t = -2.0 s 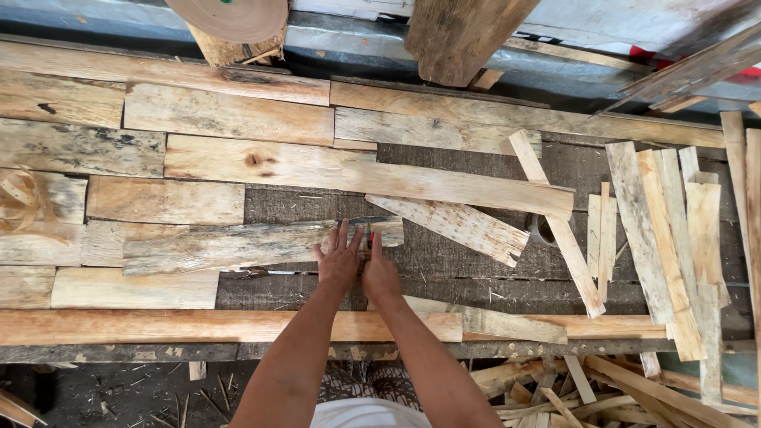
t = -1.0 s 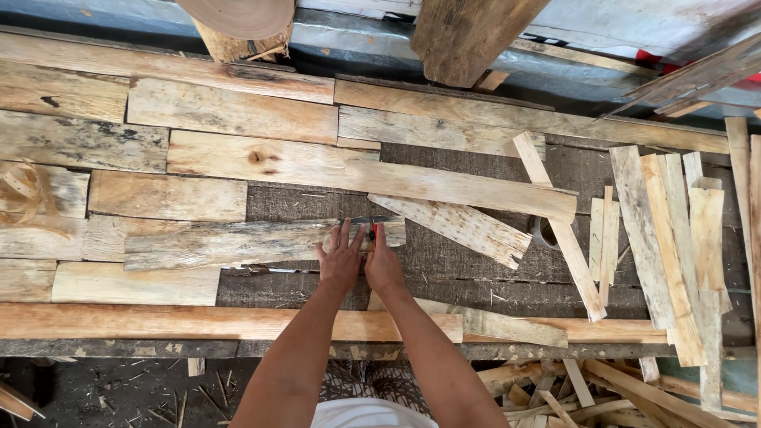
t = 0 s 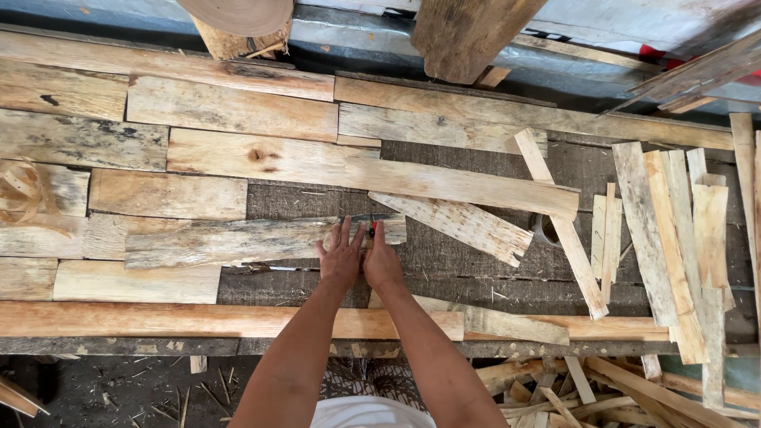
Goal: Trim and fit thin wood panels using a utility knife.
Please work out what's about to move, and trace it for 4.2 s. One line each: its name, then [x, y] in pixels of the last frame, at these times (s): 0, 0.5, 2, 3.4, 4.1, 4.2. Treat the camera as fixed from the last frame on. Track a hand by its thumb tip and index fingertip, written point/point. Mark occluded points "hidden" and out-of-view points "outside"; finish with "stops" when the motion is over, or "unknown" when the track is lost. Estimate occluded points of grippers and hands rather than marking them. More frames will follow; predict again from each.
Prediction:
red utility knife: [373, 229] [382, 265] [378, 240] [382, 272] [377, 230] [376, 231]
right hand: [370, 249]/[385, 219] [375, 289]/[390, 258] [375, 262]/[387, 230] [378, 299]/[392, 266] [373, 250]/[387, 219] [373, 249]/[388, 220]

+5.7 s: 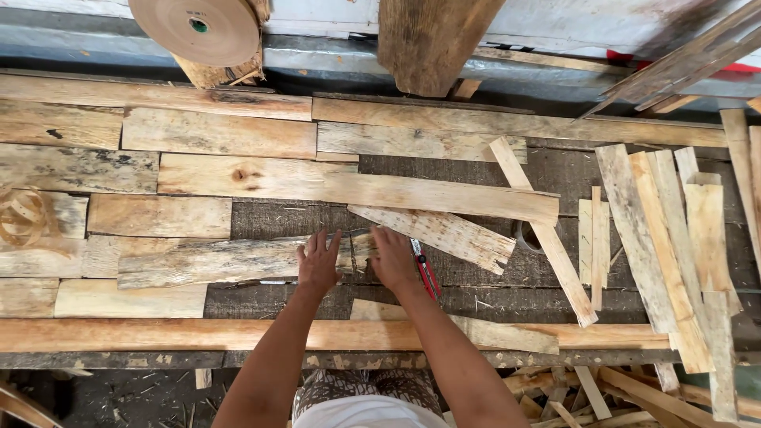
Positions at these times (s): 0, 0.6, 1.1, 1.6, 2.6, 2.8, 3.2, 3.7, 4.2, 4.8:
gray-streaked weathered wood panel: [234, 260] [233, 261] [229, 261] [227, 259] [229, 260] [226, 258] [224, 260] [230, 277] [320, 260] [352, 256]
small weathered wood offcut: [366, 250] [368, 265] [371, 268] [371, 271] [378, 262] [371, 275] [271, 407] hidden hidden hidden
left hand: [342, 277]/[338, 229] [341, 277]/[334, 229] [337, 274]/[333, 228] [325, 270]/[331, 231] [336, 276]/[334, 229] [331, 276]/[332, 231] [311, 272]/[304, 230] [315, 239]/[312, 236] [275, 201]/[277, 202] [270, 257]/[271, 261]
right hand: [376, 251]/[377, 225] [372, 278]/[373, 247] [371, 277]/[379, 254] [369, 279]/[378, 261] [383, 266]/[385, 259] [376, 278]/[374, 272] [337, 300]/[337, 281] [357, 279]/[360, 269] [333, 286]/[344, 263] [357, 292]/[363, 234]

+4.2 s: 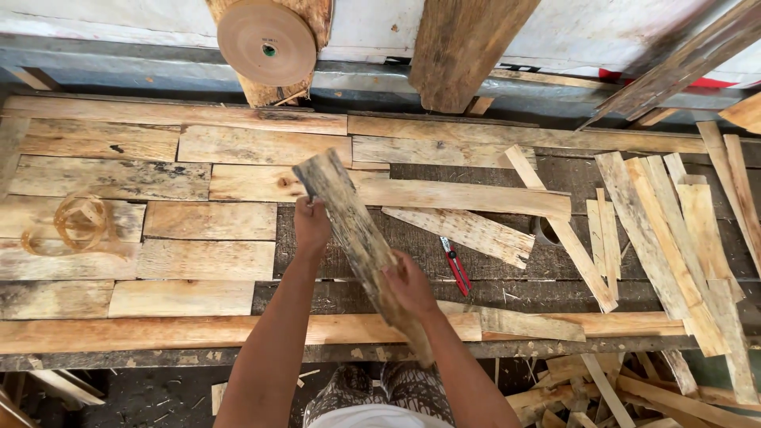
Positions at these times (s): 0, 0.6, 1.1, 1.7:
gray-streaked weathered wood panel: [363, 250] [387, 249] [368, 253] [371, 253]
long pale wood panel: [465, 196] [465, 196] [459, 198] [478, 216]
left hand: [320, 200]/[321, 202] [308, 256]/[308, 260] [352, 249]/[344, 245] [375, 241]/[369, 236]
right hand: [380, 268]/[385, 251] [392, 282]/[395, 230] [416, 218]/[418, 180] [436, 209]/[450, 176]

